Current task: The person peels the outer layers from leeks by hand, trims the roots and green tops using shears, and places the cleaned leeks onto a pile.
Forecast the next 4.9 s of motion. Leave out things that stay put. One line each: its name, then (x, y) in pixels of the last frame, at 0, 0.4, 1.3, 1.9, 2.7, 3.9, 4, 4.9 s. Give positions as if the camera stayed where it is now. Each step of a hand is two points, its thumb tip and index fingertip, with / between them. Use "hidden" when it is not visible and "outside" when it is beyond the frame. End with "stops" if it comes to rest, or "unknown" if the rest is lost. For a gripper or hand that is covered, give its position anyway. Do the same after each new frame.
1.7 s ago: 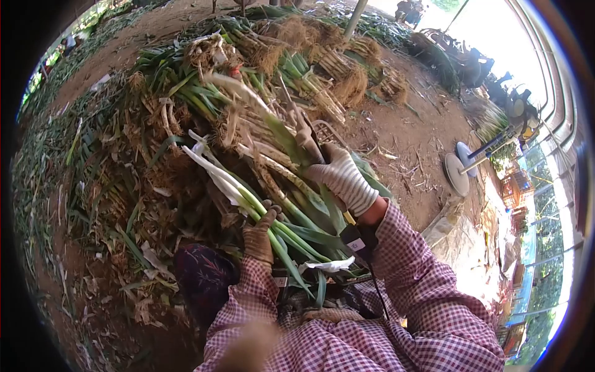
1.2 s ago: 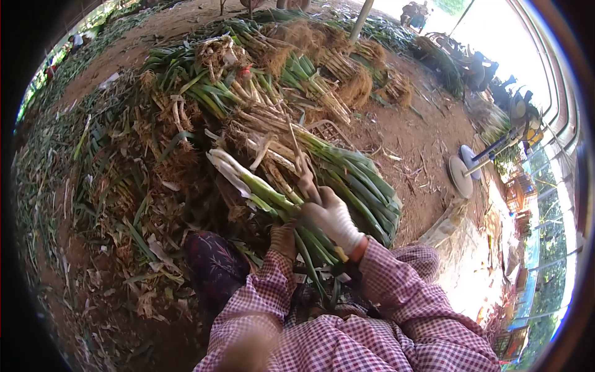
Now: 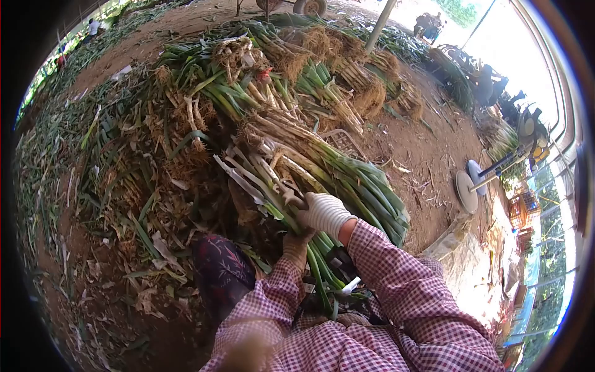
bunch of peeled leeks: (284, 216) (225, 205) (277, 219) (294, 221) (297, 224) (299, 220) (299, 221) (287, 216)
metal shears: (288, 195) (330, 206) (336, 209) (351, 190) (344, 252) (347, 261) (349, 260) (300, 180)
long slender leek: hidden (323, 218) (326, 216) (337, 204) (312, 221) (305, 216) (304, 215) (296, 210)
left hand: (314, 225)/(304, 215) (245, 208)/(235, 197) (281, 233)/(287, 225) (306, 226)/(311, 225) (307, 228)/(308, 229) (312, 235)/(307, 227) (309, 230)/(307, 229) (293, 239)/(292, 231)
right hand: (300, 216)/(312, 208) (338, 223)/(344, 216) (343, 231)/(336, 221) (351, 226)/(345, 222) (358, 276)/(366, 265) (361, 286)/(369, 274) (363, 285)/(372, 272) (305, 198)/(315, 193)

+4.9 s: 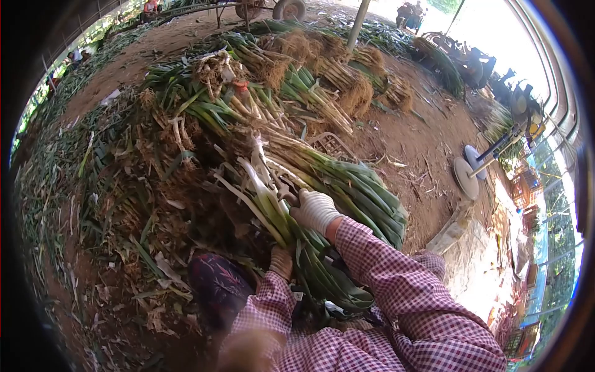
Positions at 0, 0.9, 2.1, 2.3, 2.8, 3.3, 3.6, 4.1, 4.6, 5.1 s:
bunch of peeled leeks: (282, 226) (267, 229) (297, 233) (292, 224) (295, 229) (303, 236) (303, 237) (300, 231) (293, 225) (297, 226)
metal shears: (286, 191) (314, 192) (325, 176) (321, 187) (318, 200) (343, 236) (343, 255) (310, 212) (278, 182) hidden
long slender leek: (290, 219) (270, 223) (304, 225) (301, 215) (303, 218) (304, 221) (303, 219) (300, 213) stops
leek with broad leaves: hidden (326, 209) (319, 193) (314, 217) (306, 232) (307, 236) (307, 237) (307, 234) (299, 222) (306, 222)
left hand: (290, 248)/(288, 241) (277, 245)/(276, 231) (310, 242)/(309, 236) (303, 235)/(313, 230) (296, 239)/(311, 236) (303, 241)/(316, 238) (302, 240)/(313, 237) (307, 239)/(311, 232) (308, 246)/(308, 239) (308, 244)/(311, 239)
right hand: (293, 209)/(304, 202) (322, 215)/(332, 200) (328, 202)/(326, 200) (316, 206)/(313, 210) (311, 222)/(318, 216) (355, 262)/(361, 248) (360, 278)/(369, 267) (324, 232)/(333, 223) (288, 198)/(298, 194) (298, 220)/(309, 207)

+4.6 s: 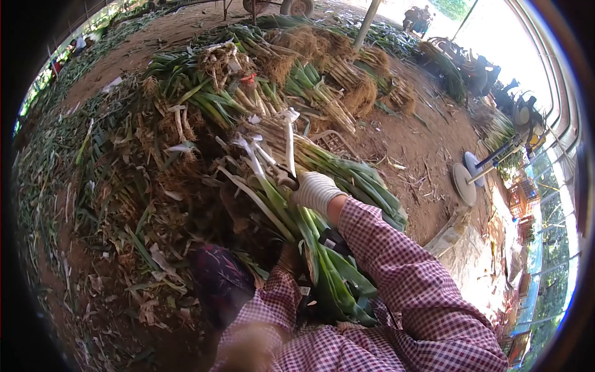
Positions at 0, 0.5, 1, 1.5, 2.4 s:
bunch of peeled leeks: (293, 221) (298, 223) (295, 227) (285, 228) (291, 205)
leek with broad leaves: (299, 219) (307, 219) (331, 211) (334, 208) hidden
left hand: (307, 243)/(308, 237) (307, 242)/(311, 237) (305, 238)/(304, 230) (299, 235)/(300, 226) (300, 231)/(308, 221)
right hand: (291, 194)/(302, 190) (300, 217)/(312, 204) (326, 200)/(327, 190) (341, 189)/(344, 187) (286, 230)/(297, 204)

